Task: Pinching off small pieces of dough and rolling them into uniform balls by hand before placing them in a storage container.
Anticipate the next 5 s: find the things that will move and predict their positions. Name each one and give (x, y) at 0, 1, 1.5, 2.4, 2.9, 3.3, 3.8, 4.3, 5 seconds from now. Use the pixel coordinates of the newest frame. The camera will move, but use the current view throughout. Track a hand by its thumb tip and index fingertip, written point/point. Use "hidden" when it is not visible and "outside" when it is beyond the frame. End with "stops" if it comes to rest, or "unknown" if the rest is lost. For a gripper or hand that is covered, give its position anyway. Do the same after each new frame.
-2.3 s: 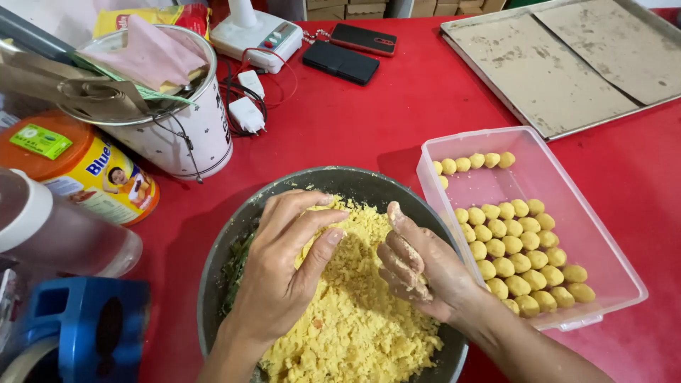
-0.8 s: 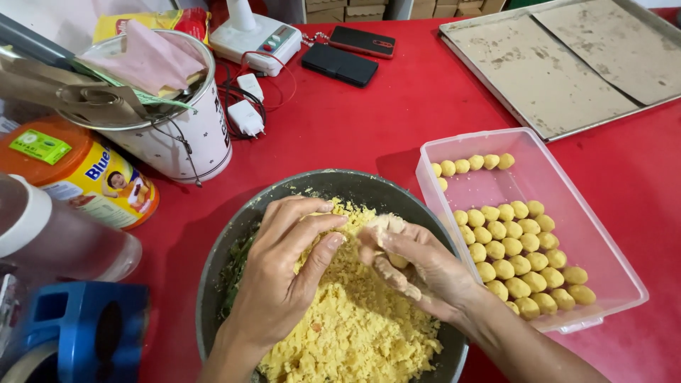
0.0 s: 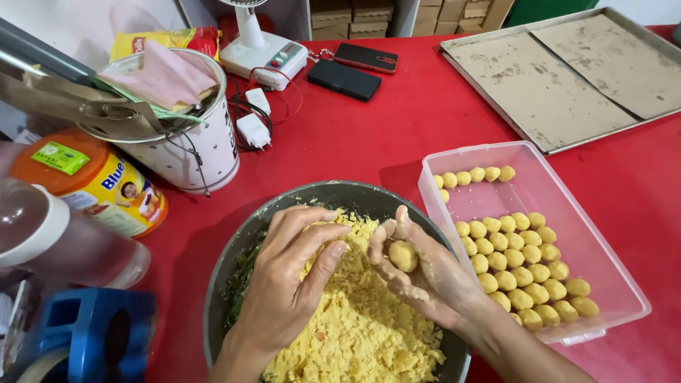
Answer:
yellow dough ball: (402, 255) (406, 261) (401, 266) (380, 268) (369, 270) (363, 262) (362, 263) (361, 254) (376, 278)
left hand: (340, 247)/(349, 232) (339, 243)/(348, 226) (339, 244)/(350, 227) (339, 248)/(350, 231) (377, 284)/(372, 245) (366, 273)/(365, 247) (367, 278)/(372, 243) (361, 275)/(365, 237) (390, 304)/(373, 260)
right hand: (397, 215)/(377, 249) (413, 203)/(400, 266) (399, 225)/(388, 272) (409, 218)/(411, 268) (406, 208)/(328, 228) (383, 248)/(368, 253) (372, 255)/(364, 247) (389, 237)/(375, 247) (375, 226)/(364, 256)

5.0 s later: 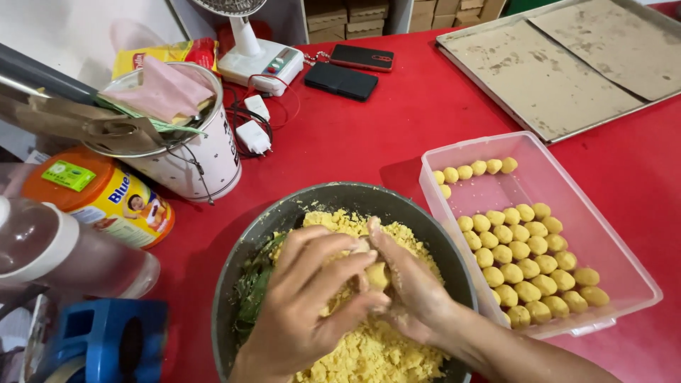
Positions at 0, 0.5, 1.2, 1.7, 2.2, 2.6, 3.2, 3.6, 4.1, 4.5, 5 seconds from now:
yellow dough ball: (377, 276) (385, 276) (400, 276) (402, 273) (396, 267) (405, 268) (396, 253) (397, 261) (401, 260) (405, 258) (397, 263)
left hand: (386, 300)/(369, 258) (340, 275)/(351, 259) (340, 266)/(347, 251) (342, 261)/(354, 245) (340, 261)/(345, 248) (340, 258)/(347, 245) (336, 260)/(343, 252) (336, 259)/(346, 250) (339, 255)/(346, 246) (338, 256)/(347, 246) (334, 258)/(342, 248)
right hand: (373, 224)/(364, 255) (382, 220)/(406, 282) (409, 213)/(393, 291) (373, 235)/(375, 274) (391, 217)/(352, 229) (393, 229)/(383, 252) (373, 256)/(358, 253) (404, 208)/(370, 256) (398, 216)/(403, 270) (392, 219)/(397, 271) (394, 211)/(368, 268)

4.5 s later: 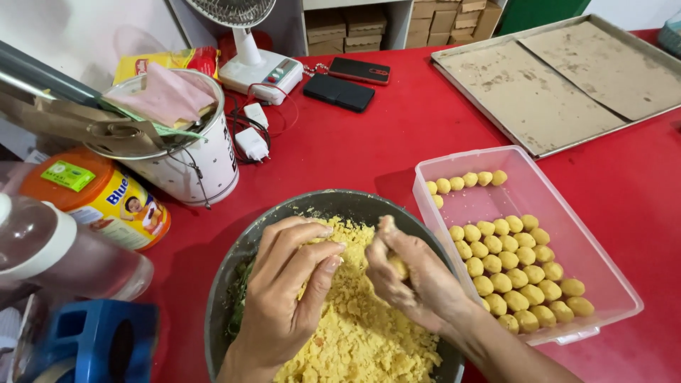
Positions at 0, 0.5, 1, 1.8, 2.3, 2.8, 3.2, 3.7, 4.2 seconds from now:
yellow dough ball: (397, 265) (389, 269) (388, 268) (393, 269) (397, 271) (459, 189) stops
yellow dough ball: (456, 183) (456, 183) (456, 183) (456, 183) (456, 183) (456, 183) (461, 183) (455, 181) (365, 251)
left hand: (332, 259)/(342, 251) (329, 262)/(336, 253) (330, 261)/(338, 252) (329, 261)/(339, 252) (323, 253)/(335, 244) (324, 239)/(334, 236) (321, 240)/(332, 241) (348, 248)/(350, 235) (362, 264)/(367, 234)
right hand: (386, 227)/(390, 277) (387, 219)/(362, 274) (376, 247)/(352, 263) (387, 226)/(390, 282) (394, 259)/(377, 271) (454, 208)/(454, 176) (453, 209)/(458, 195) (459, 193)/(461, 186) (377, 267)/(372, 256)

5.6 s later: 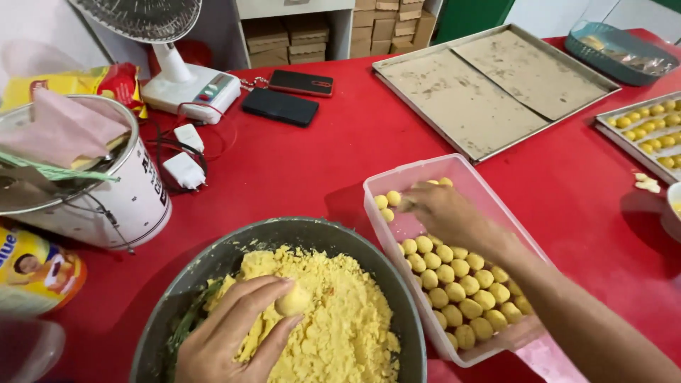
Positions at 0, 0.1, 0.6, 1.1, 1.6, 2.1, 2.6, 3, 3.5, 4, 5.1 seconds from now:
yellow dough ball: (292, 299) (291, 298) (295, 299) (319, 336) (352, 328) (349, 328) (346, 327) (339, 318) (336, 340) (337, 315) (350, 328)
left hand: (302, 313)/(295, 283) (301, 311)/(296, 284) (299, 310)/(295, 286) (327, 339)/(316, 314) (288, 334)/(300, 297) (277, 322)/(284, 288) (261, 316)/(269, 270) (261, 316)/(265, 271) (257, 316)/(267, 274) (259, 318)/(273, 280) (257, 319)/(273, 286)
right hand: (414, 203)/(403, 215) (429, 212)/(420, 229) (414, 196)/(407, 186) (321, 261)/(268, 298) (331, 262)/(342, 339) (328, 269)/(339, 343) (318, 291)/(279, 269) (329, 261)/(281, 272) (305, 320)/(277, 331) (324, 289)/(281, 299) (326, 276)/(274, 279)

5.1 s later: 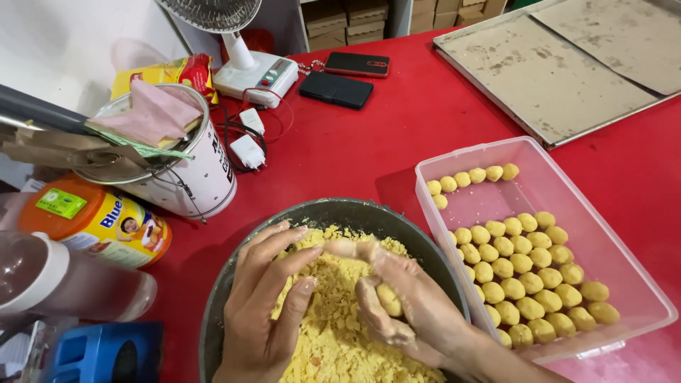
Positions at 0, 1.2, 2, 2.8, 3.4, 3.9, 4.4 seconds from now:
yellow dough ball: (388, 299) (377, 275) (393, 284) (383, 281) (398, 288) (366, 268) (381, 278)
right hand: (369, 249)/(320, 248) (384, 239)/(356, 282) (396, 226)/(348, 292) (377, 234)/(342, 250) (388, 230)/(393, 299) (370, 248)/(327, 243) (389, 228)/(363, 279)

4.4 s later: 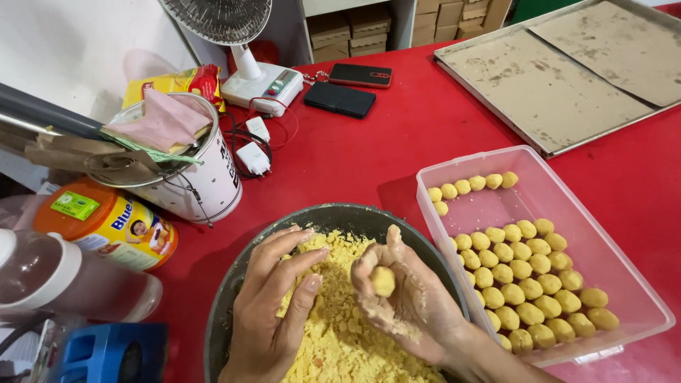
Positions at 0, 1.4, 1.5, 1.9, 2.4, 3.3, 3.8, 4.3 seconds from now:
yellow dough ball: (382, 281) (384, 273) (422, 246) (477, 204) (453, 206) stops
right hand: (390, 232)/(364, 281) (376, 277)/(360, 273) (410, 268)/(395, 237) (467, 220)/(471, 193) (462, 216)/(466, 213) (511, 200)/(504, 196) (520, 212)/(518, 205) (381, 312)/(373, 306)

